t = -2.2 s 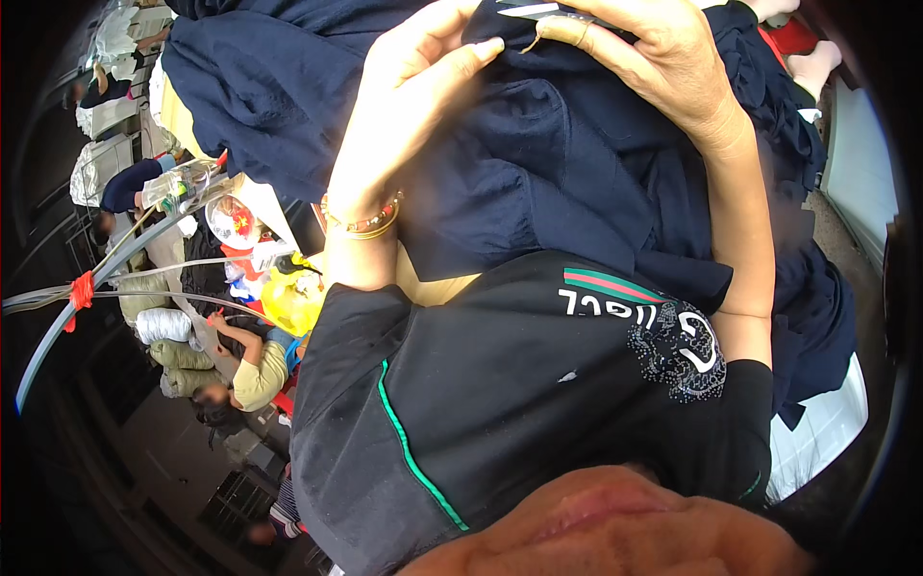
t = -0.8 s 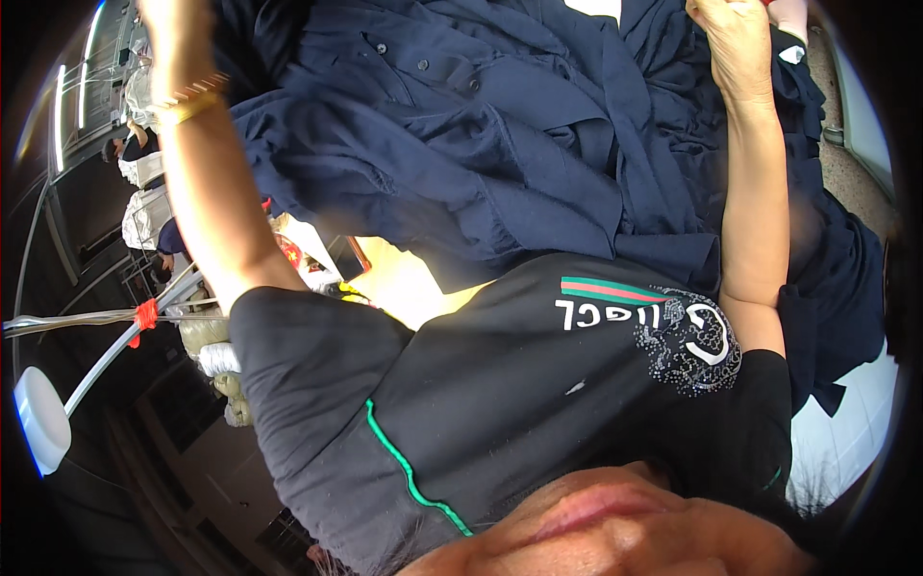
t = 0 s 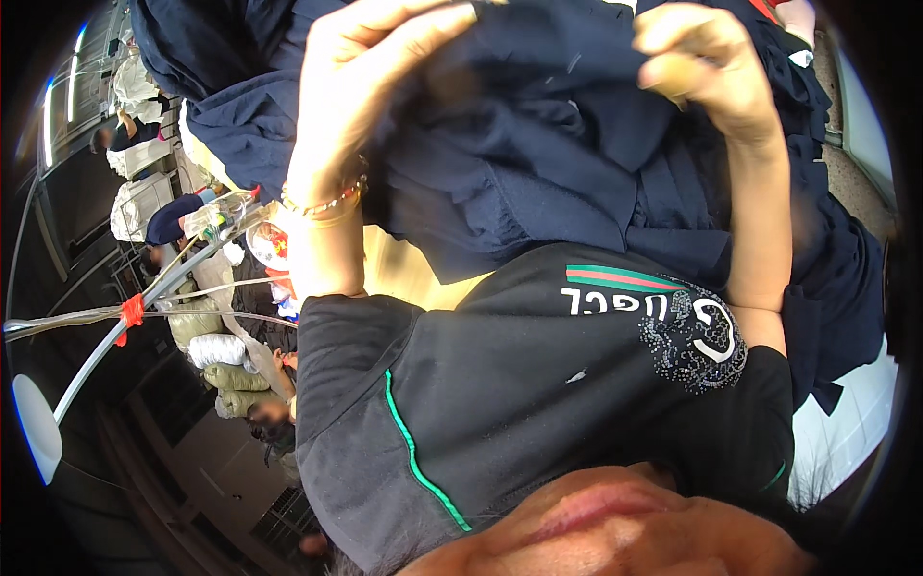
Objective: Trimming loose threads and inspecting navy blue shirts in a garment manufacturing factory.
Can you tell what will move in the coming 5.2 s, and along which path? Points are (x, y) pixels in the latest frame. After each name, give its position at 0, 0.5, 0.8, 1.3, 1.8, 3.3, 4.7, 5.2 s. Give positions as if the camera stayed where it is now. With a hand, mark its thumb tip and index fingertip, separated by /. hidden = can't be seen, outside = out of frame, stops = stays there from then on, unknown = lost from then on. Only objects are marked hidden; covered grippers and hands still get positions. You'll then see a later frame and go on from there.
metal thread snips: hidden outside (589, 15) (605, 2) outside outside outside (598, 65)
navy blue button-up shirt: (461, 130) (476, 127) (483, 134) (486, 141) (454, 147) (467, 137) (445, 133) (442, 143)
left hand: (433, 26)/(448, 3) outside/(508, 8) (506, 1)/(518, 11) (508, 2)/(519, 3) (432, 7)/outside (432, 0)/outside (414, 2)/outside (376, 53)/(350, 41)
right hand: (644, 67)/(640, 45) (613, 31)/outside (571, 29)/outside (566, 23)/outside (626, 11)/outside (529, 26)/outside outside (605, 65)/(600, 44)

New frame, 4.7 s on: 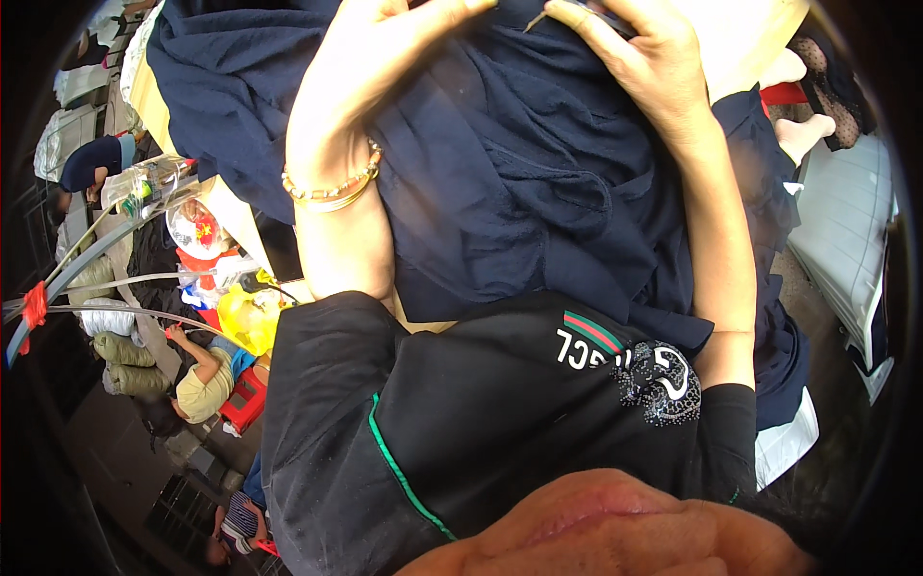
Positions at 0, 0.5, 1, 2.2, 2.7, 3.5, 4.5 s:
metal thread snips: (606, 12) (621, 131) (598, 125) outside (552, 21) (528, 107) (552, 116)
navy blue button-up shirt: (469, 158) (445, 162) (436, 172) outside outside (414, 34) (415, 51)
left hand: (500, 5)/outside (406, 36)/(387, 11) (422, 38)/(421, 12) outside outside (432, 40)/(404, 50) outside
right hand: (561, 15)/outside (625, 132)/(634, 115) (584, 142)/(594, 115) outside (550, 34)/(544, 11) (541, 123)/(521, 99) (565, 128)/(547, 99)

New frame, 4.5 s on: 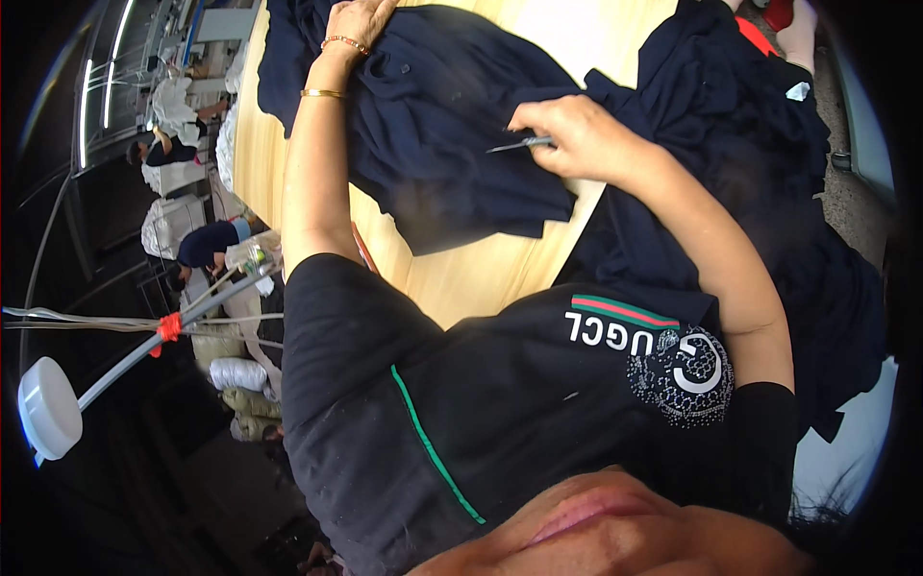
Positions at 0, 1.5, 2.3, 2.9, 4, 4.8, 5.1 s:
metal thread snips: (525, 144) (527, 104) (468, 134) (475, 130) hidden hidden (555, 188)
navy blue button-up shirt: (440, 122) (497, 231) (490, 226) (478, 219) (452, 178) (467, 217) (425, 250)
left hand: (383, 7)/(379, 6) (488, 147)/(486, 146) (484, 152)/(480, 140) (466, 151)/(462, 136) outside (448, 230)/(440, 201) (242, 375)/(242, 357)
right hand: (540, 149)/(516, 132) (519, 132)/(495, 104) (473, 144)/(451, 127) (466, 144)/(452, 129) (634, 11)/outside (560, 131)/(548, 100) (536, 230)/(519, 183)

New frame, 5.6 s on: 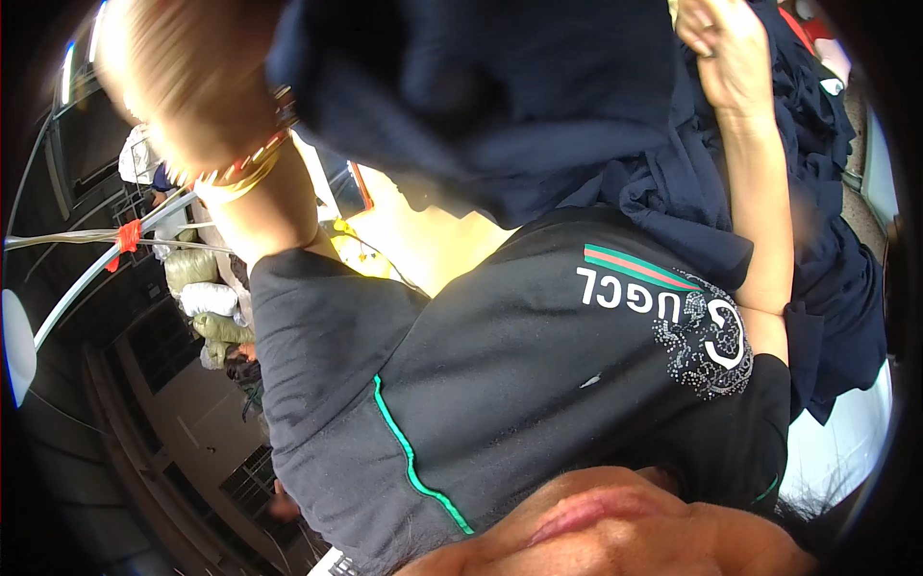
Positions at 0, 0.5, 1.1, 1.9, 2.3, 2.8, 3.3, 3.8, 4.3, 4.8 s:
metal thread snips: hidden hidden (717, 29) (653, 7) (638, 3) outside outside outside hidden hidden
navy blue button-up shirt: (476, 101) (499, 81) (522, 89) (523, 94) (523, 95) (528, 100) (539, 116) (538, 113) (515, 99) (491, 85)
right hand: outside outside (669, 28)/outside (639, 13)/outside (634, 18)/outside outside outside (611, 10)/outside outside outside

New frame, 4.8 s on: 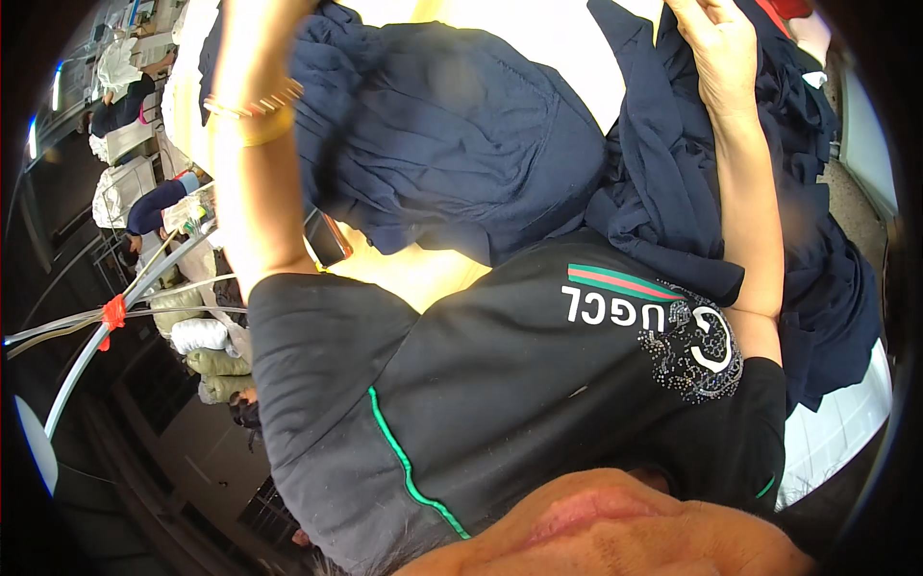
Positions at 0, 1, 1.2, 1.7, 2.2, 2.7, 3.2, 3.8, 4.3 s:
navy blue button-up shirt: (440, 137) (444, 105) (433, 108) (433, 108) (437, 106) (447, 124) stops
left hand: outside outside (381, 11)/outside (407, 66)/(387, 47) (448, 12)/outside (454, 7)/outside (473, 14)/(470, 9) outside (443, 3)/(458, 2)
right hand: outside outside outside outside (635, 1)/outside (512, 5)/outside (512, 4)/outside (515, 3)/outside (501, 11)/outside

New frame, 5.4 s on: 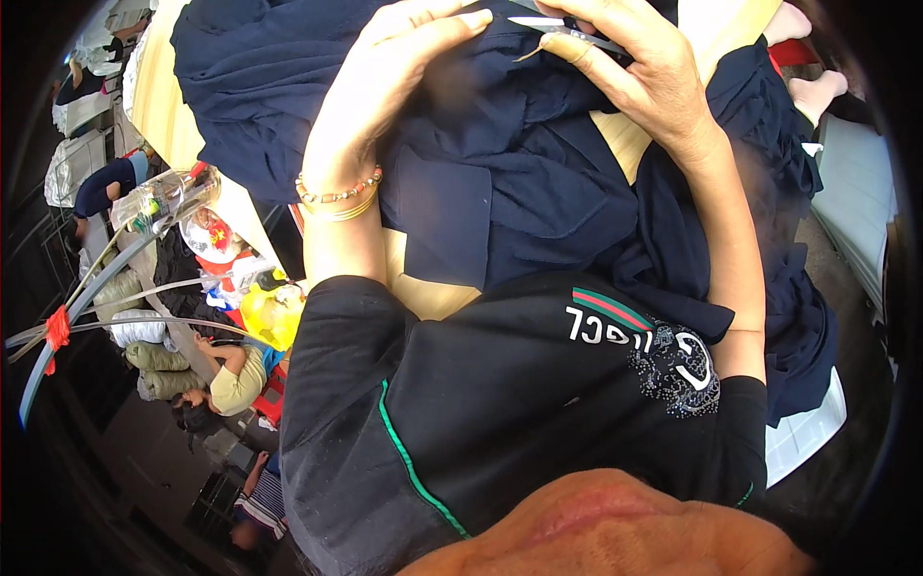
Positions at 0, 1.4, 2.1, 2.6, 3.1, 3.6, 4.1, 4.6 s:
metal thread snips: (570, 29) outside (422, 21) (503, 34) (561, 52) (602, 68) (528, 88) (647, 44)
navy blue button-up shirt: (454, 137) (429, 141) (416, 157) (419, 146) (420, 138) (436, 149) (337, 86) (435, 126)
left hand: (458, 22)/(472, 9) (376, 25)/(395, 14) (386, 45)/(413, 36) unknown
right hand: (552, 44)/outside (521, 7)/outside (424, 30)/outside (659, 31)/(655, 7) (630, 28)/(624, 5) (565, 88)/(566, 42) (514, 107)/(517, 68) (604, 38)/(614, 12)

